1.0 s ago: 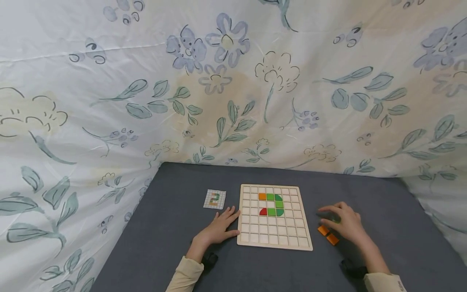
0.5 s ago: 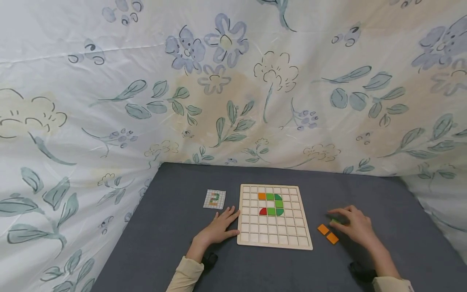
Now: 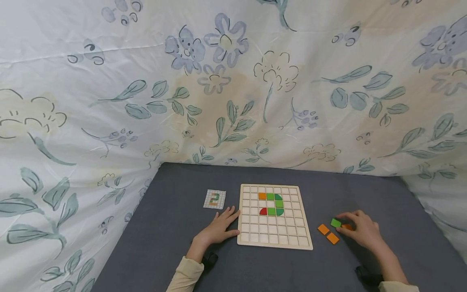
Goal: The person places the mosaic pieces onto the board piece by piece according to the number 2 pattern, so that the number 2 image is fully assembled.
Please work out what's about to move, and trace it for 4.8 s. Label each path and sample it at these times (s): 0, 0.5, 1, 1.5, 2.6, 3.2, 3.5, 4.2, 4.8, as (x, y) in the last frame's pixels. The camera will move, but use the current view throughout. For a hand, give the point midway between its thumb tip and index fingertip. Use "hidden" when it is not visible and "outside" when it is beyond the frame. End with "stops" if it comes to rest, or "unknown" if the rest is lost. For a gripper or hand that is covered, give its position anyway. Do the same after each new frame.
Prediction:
green square tile: (336, 223) (336, 222) (325, 217) (309, 211) (284, 211) (273, 213) (270, 214) (264, 217) (263, 219)
right hand: (339, 226) (340, 226) (330, 220) (314, 214) (287, 213) (276, 216) (273, 217) (267, 220) (266, 222)

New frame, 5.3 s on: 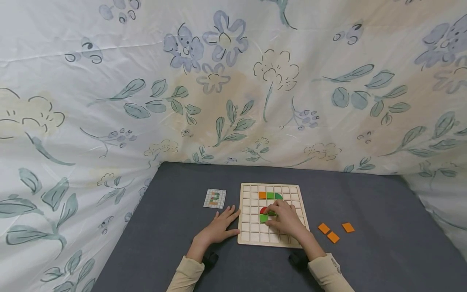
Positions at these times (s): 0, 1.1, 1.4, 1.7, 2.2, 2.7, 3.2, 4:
right hand: (267, 221) (282, 213) (290, 212) (298, 214) (308, 216) (316, 221) (321, 227) (328, 235)

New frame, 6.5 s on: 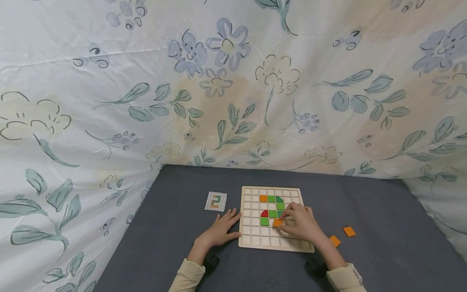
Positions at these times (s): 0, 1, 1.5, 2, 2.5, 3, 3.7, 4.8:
orange square tile: (278, 223) (266, 228) stops
right hand: (281, 227) (268, 232) (268, 233) (267, 234) (270, 231) (280, 232) (298, 231) (324, 237)

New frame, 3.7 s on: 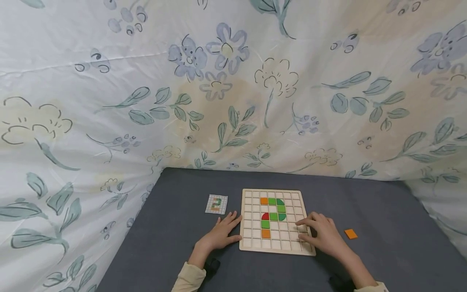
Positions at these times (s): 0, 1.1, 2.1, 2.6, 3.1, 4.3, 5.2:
orange square tile: (335, 242) (335, 242) (335, 243) (329, 240) (318, 240) (289, 229) (276, 233)
right hand: (299, 233) (325, 239) (339, 246) (333, 245) (322, 243) (293, 233) (278, 237)

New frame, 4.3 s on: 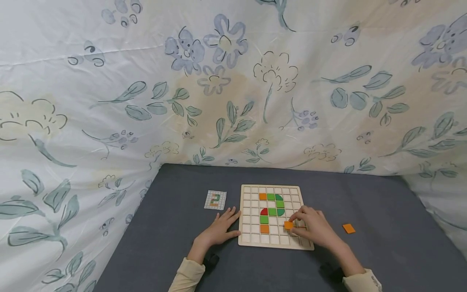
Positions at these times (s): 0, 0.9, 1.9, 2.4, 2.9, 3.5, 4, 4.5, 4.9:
orange square tile: (288, 225) (275, 229) stops
right hand: (291, 229) (277, 233) (282, 229) (294, 226) (302, 228) (315, 227) (328, 229) (341, 232) (349, 233)

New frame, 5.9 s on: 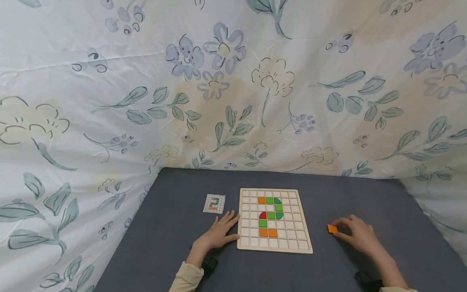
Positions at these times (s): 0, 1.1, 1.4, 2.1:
orange square tile: (332, 229) (307, 225) (299, 226) hidden
right hand: (335, 233) (309, 228) (302, 229) unknown

